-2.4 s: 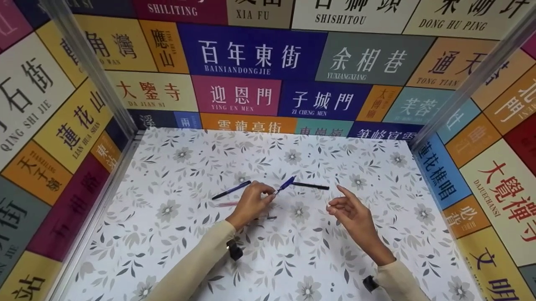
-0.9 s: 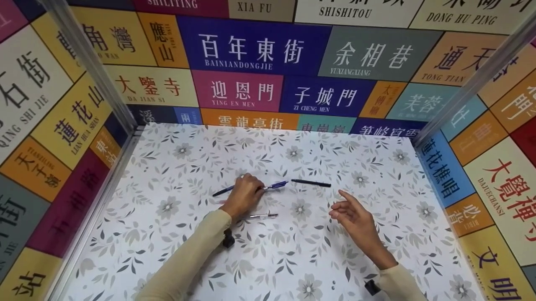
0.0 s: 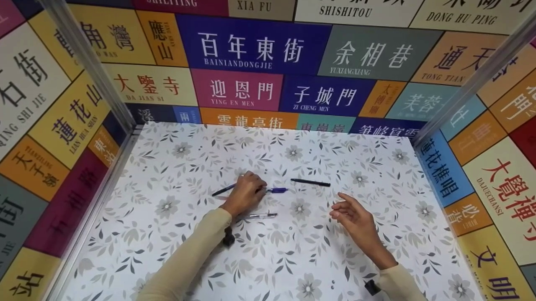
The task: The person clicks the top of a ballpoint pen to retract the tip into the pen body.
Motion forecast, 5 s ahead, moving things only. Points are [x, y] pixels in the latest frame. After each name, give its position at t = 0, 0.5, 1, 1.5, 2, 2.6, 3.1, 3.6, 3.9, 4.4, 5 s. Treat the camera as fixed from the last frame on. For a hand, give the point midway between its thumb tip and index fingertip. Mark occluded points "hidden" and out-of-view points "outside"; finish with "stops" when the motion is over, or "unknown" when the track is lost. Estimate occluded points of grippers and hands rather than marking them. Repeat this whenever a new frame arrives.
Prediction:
left hand: [272, 185] [282, 185] [289, 183] [295, 181] [297, 179] [306, 180] [310, 179] [306, 182] [305, 183] [305, 187] [307, 193]
right hand: [340, 200] [342, 206] [346, 207] [347, 210] [348, 213] [352, 216] [354, 217] [354, 216] [352, 215] [348, 211] [344, 206]

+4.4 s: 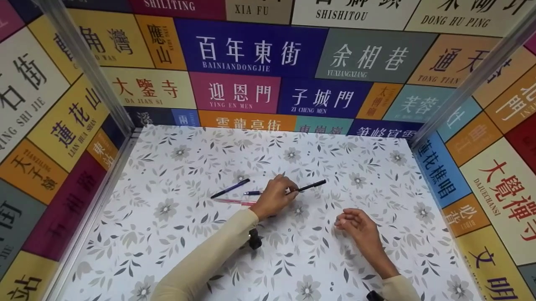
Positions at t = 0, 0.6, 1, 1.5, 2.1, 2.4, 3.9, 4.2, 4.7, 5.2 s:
black pen: [307, 187] [310, 192] [307, 197] [301, 194] [305, 196] [307, 197] [309, 207] stops
left hand: [304, 189] [305, 195] [303, 200] [298, 198] [301, 201] [304, 203] [312, 211] stops
right hand: [346, 212] [342, 208] [339, 205] [333, 203] [322, 196] [321, 191] [319, 189] stops

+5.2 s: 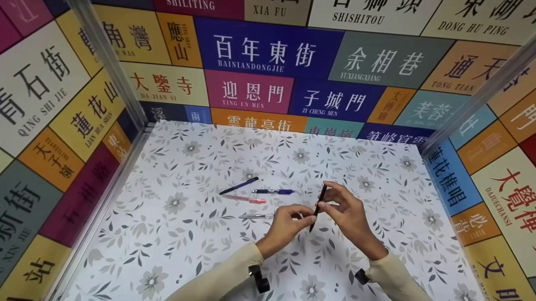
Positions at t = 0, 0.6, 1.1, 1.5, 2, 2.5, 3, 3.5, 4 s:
black pen: [317, 208] [319, 209] [319, 209] [317, 209] [316, 206] [304, 201] [291, 200] [287, 200] [274, 202]
left hand: [322, 211] [322, 212] [322, 211] [322, 212] [317, 211] [305, 206] [292, 204] [286, 203] [272, 205]
right hand: [326, 191] [327, 192] [326, 191] [326, 191] [330, 190] [339, 197] [341, 209] [347, 214] [350, 217]

